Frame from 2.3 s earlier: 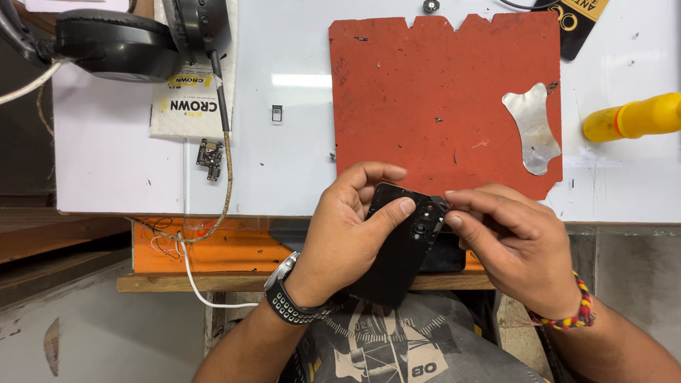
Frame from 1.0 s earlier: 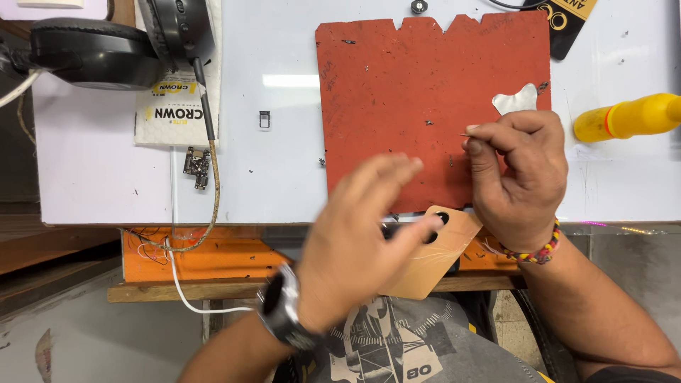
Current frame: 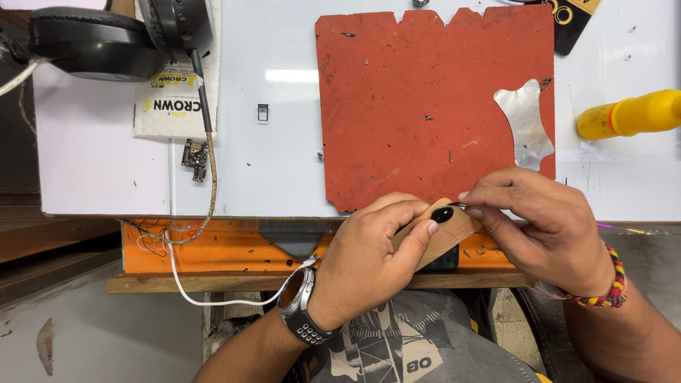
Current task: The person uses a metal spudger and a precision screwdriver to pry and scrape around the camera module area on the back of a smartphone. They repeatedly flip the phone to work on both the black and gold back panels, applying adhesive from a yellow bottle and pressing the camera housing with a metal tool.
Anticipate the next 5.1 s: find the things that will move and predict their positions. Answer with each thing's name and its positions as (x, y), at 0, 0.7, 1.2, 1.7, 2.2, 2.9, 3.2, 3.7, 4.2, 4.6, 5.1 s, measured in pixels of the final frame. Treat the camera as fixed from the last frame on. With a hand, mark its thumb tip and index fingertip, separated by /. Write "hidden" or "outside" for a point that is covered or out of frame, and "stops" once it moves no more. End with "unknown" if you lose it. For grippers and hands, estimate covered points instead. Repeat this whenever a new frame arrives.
phone back panel, gold outside and black inside: (431, 240) (436, 242) (435, 236) (434, 236) (430, 238) (423, 246) (433, 197) (430, 202) (430, 202) (416, 203) (410, 205)
small scalpel blade: (459, 204) (472, 174) (482, 151) (482, 151) (482, 151) (482, 151) (481, 150) (480, 150) (482, 149) (484, 149) (487, 158)
left hand: (429, 224)/(430, 214) (430, 232)/(429, 233) (434, 222)/(436, 214) (438, 221)/(431, 220) (439, 223)/(436, 209) (434, 226)/(435, 190) (439, 270)/(420, 188) (398, 221)/(411, 185) (401, 217)/(412, 187) (418, 251)/(413, 191) (402, 228)/(410, 192)
right hand: (476, 208)/(470, 198) (470, 220)/(459, 205) (452, 223)/(445, 188) (448, 215)/(450, 204) (455, 210)/(447, 200) (473, 188)/(455, 186) (490, 157)/(485, 133) (503, 155)/(516, 131) (502, 155)/(513, 148) (507, 161)/(512, 151) (506, 167)/(514, 159)

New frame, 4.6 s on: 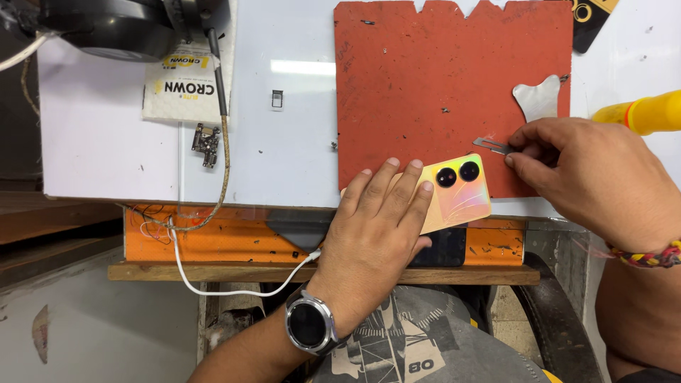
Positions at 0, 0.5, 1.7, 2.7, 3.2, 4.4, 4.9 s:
phone back panel, gold outside and black inside: (426, 198) (420, 199) (424, 198) (414, 198) (413, 197) (405, 191) (404, 191)
small scalpel blade: (495, 146) (499, 154) (484, 183) (474, 188) (481, 174) (481, 207) (480, 208)
left hand: (426, 246)/(424, 185) (412, 222)/(421, 186) (421, 213)/(434, 181) (418, 227)/(428, 186) (447, 237)/(431, 187) (442, 236)/(428, 181) (438, 234)/(427, 184)
right hand: (517, 159)/(523, 149) (517, 164)/(525, 156) (523, 199)/(493, 175) (496, 218)/(478, 183) (496, 192)/(489, 172) (494, 218)/(490, 204) (482, 227)/(488, 202)

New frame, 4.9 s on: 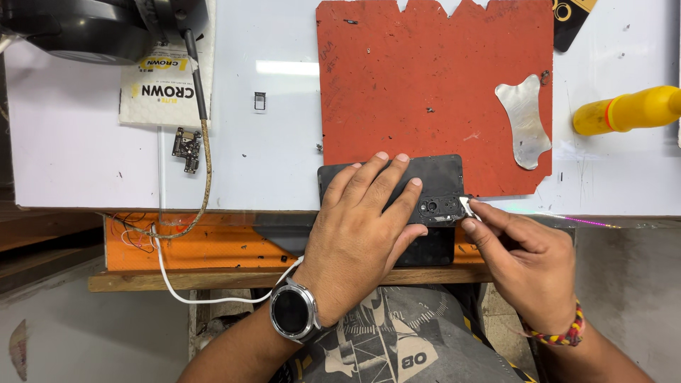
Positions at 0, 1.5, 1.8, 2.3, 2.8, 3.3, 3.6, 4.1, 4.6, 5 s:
phone back panel, gold outside and black inside: (392, 191) (390, 193) (393, 198) (393, 199) (387, 195) (389, 195) (390, 196) (391, 169) (384, 164) (384, 164)
small scalpel blade: (467, 206) (462, 205) (462, 208) (475, 203) (454, 202) (478, 201) (487, 198) (520, 143) (510, 145) (508, 147)
flat curved metal pry tool: (524, 120) (524, 120) (524, 120) (524, 120) (524, 120) (524, 120) (524, 120) (524, 120) (511, 110) (510, 116)
left hand: (427, 234)/(415, 185) (423, 234)/(424, 184) (421, 236)/(428, 193) (421, 236)/(426, 194) (422, 236)/(420, 198) (423, 233)/(420, 193) (423, 234)/(420, 190) (423, 212)/(415, 168) (425, 199)/(442, 169) (437, 188)/(436, 182)
right hand: (470, 225)/(475, 201) (475, 226)/(463, 201) (485, 231)/(465, 204) (488, 230)/(459, 201) (473, 220)/(457, 198) (469, 215)/(475, 190) (479, 217)/(477, 190) (530, 152)/(531, 138) (515, 159)/(524, 148) (519, 158)/(530, 149)

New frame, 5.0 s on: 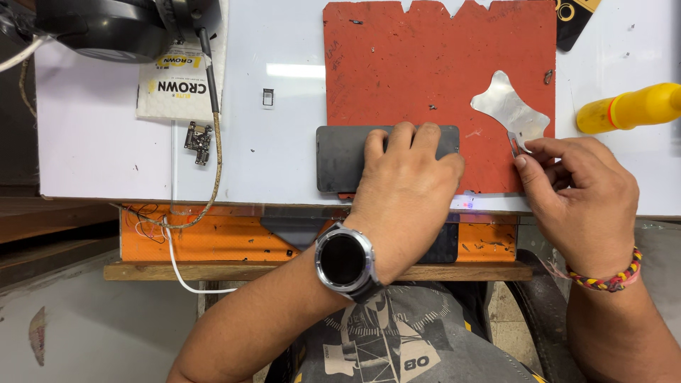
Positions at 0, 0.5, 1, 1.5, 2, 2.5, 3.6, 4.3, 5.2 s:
small scalpel blade: (513, 146) (514, 155) (514, 155) (514, 155) (514, 155) (514, 155) (508, 157) (496, 165) (451, 180)
yellow squeeze bottle: (631, 109) (631, 109) (631, 109) (642, 96) (649, 92) (670, 87) (651, 92) stops
left hand: (441, 184)/(440, 179) (453, 180)/(449, 167) (443, 179)/(446, 171) (366, 100)/(376, 91) unknown
right hand: (523, 156)/(534, 146) (542, 165)/(553, 151) (618, 132)/(674, 118) (603, 113)/(636, 100) (597, 109)/(632, 100) (631, 114)/outside (520, 173)/(526, 162) (508, 171)/(520, 167) (469, 191)/(457, 175)

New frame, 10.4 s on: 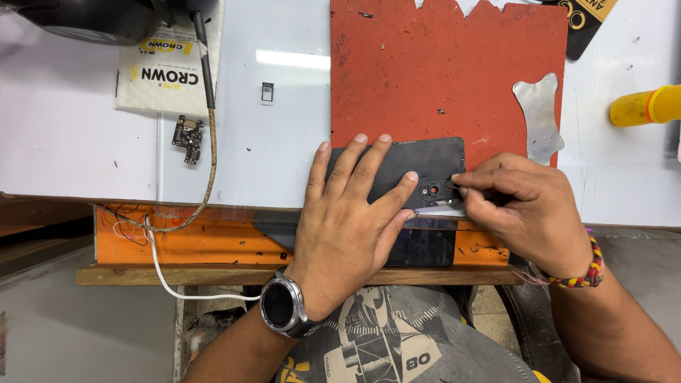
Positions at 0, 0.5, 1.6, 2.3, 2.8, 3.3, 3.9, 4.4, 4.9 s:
small scalpel blade: (452, 186) (451, 186) (490, 188) (510, 171) (511, 169) (513, 168) (505, 181) (502, 177) (549, 151)
left hand: (411, 219)/(413, 184) (411, 218)/(414, 183) (409, 218)/(412, 179) (423, 255)/(459, 241) outside outside (472, 288)/(481, 270) (431, 214)/(427, 170) (423, 208)/(429, 178)
right hand: (467, 194)/(459, 180) (468, 193)/(459, 180) (503, 196)/(502, 184) (522, 177)/(524, 164) (523, 173)/(523, 163) (523, 172)/(526, 163) (512, 187)/(520, 171) (509, 188)/(513, 172) (550, 164)/(559, 147)

